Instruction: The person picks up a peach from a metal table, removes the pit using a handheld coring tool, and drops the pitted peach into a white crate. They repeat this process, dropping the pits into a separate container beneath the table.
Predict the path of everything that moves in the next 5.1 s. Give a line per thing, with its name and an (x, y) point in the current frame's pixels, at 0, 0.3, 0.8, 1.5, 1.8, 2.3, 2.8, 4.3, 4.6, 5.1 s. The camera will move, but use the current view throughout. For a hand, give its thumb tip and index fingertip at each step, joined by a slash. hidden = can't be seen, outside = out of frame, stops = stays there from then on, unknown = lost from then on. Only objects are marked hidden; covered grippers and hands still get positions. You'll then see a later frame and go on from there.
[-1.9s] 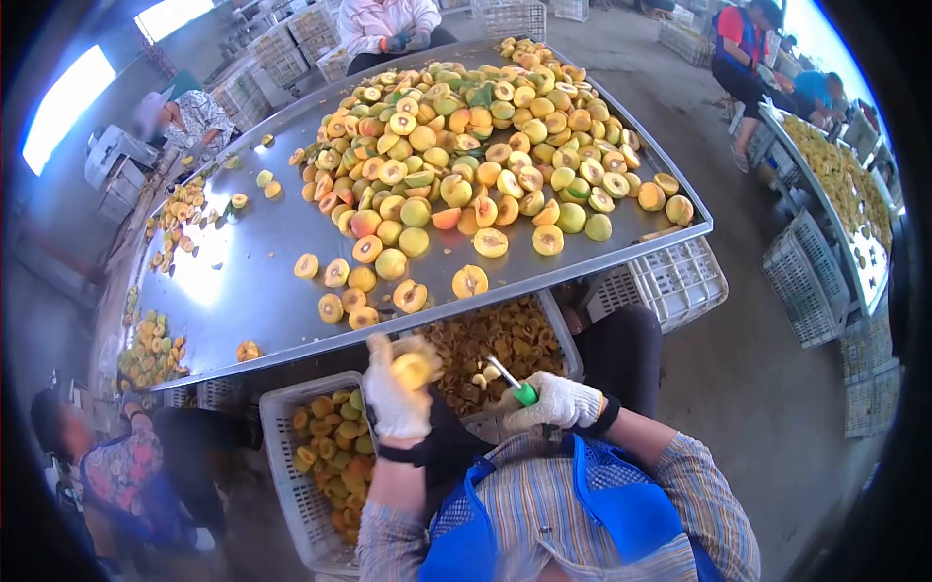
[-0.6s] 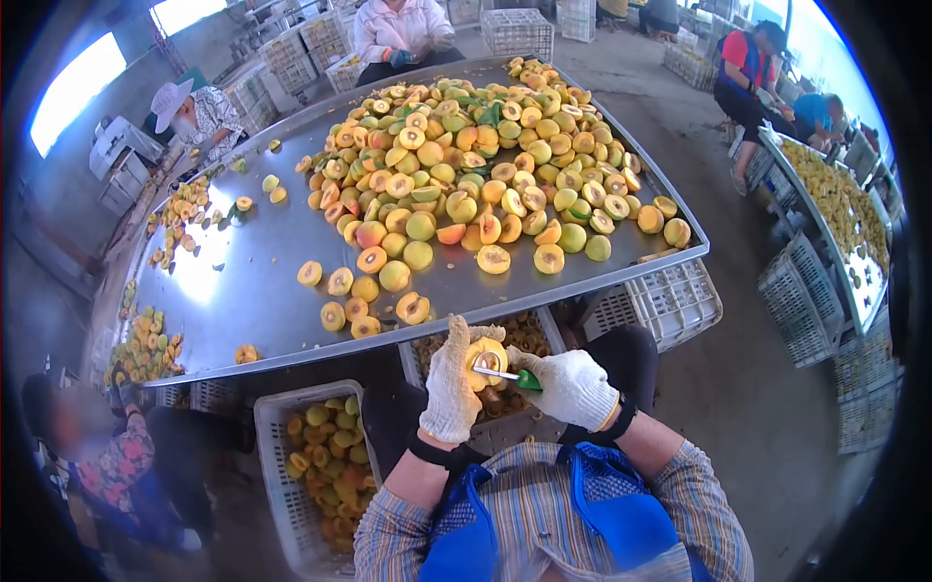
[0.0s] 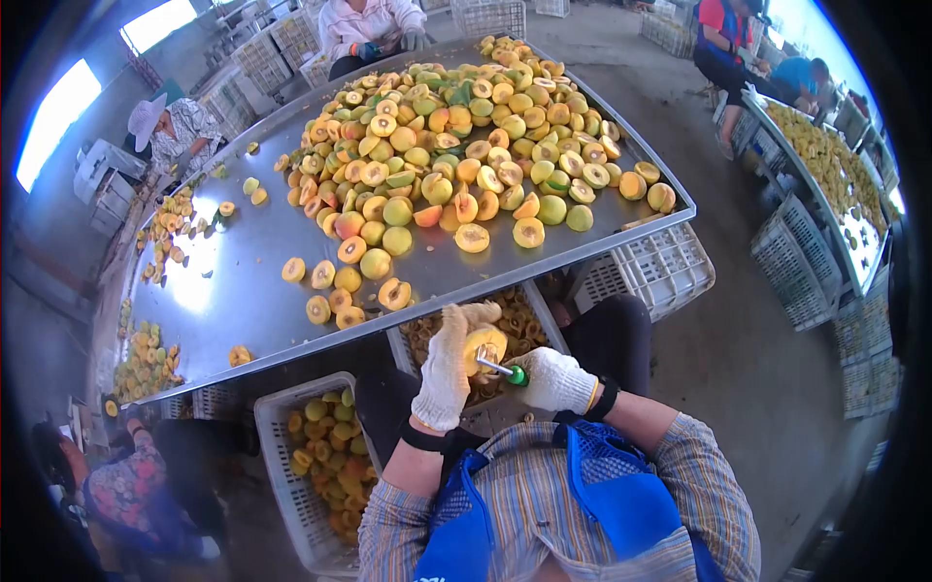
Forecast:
green-handled coring tool: (510, 372) (502, 380) (507, 409) (500, 360) (501, 354) (502, 342) (506, 371) (506, 354) (508, 328) (504, 360)
yellow peach half: (484, 349) (476, 352) (476, 379) hidden hidden hidden hidden hidden hidden hidden
yellow peach half: (472, 237) (472, 237) (472, 237) (472, 237) (481, 243) (452, 320) (482, 343) hidden hidden hidden
yellow-green peach half: (396, 240) (396, 240) (396, 240) (396, 240) (396, 240) (396, 240) (396, 240) (423, 252) (426, 273) (463, 348)
left hand: (445, 310)/(495, 322) (417, 318)/(478, 322) (431, 320)/(480, 388) (465, 243)/(448, 230) (481, 250)/(469, 232) (406, 299)/(447, 288) (445, 313)/(483, 316) (435, 262)/(420, 241) (409, 247)/(429, 245) (424, 310)/(474, 318)
right hand: (505, 388)/(514, 386) (499, 400)/(511, 400) (506, 446)/(484, 437) (515, 365)/(513, 349) (531, 391)/(535, 388) (502, 360)/(490, 320) (510, 386)/(504, 371) (512, 363)/(506, 342) (507, 348)/(503, 317) (507, 370)/(502, 347)

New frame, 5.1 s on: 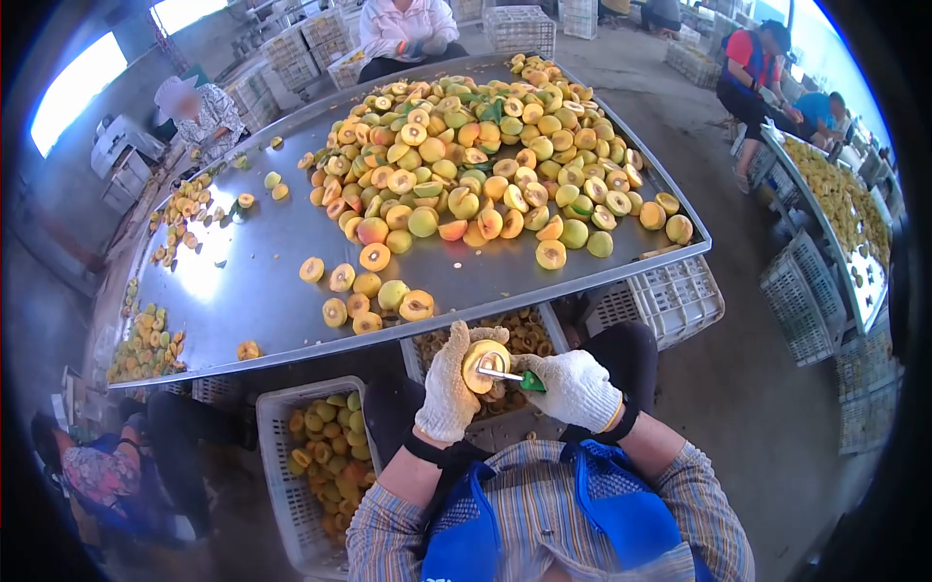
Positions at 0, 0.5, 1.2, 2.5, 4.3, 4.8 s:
green-handled coring tool: (523, 378) (524, 400) (516, 395) (519, 372) hidden hidden
yellow-green peach half: (485, 364) (503, 380) (498, 371) (382, 375) hidden hidden
left hand: (451, 323)/(499, 335) (492, 334)/(518, 356) (454, 322)/(505, 344) (327, 354)/(371, 351) (366, 252)/(384, 255) unknown
right hand: (524, 388)/(521, 365) (527, 411)/(519, 408) (516, 408)/(519, 406) (523, 390)/(531, 382) (491, 403)/(496, 392) unknown

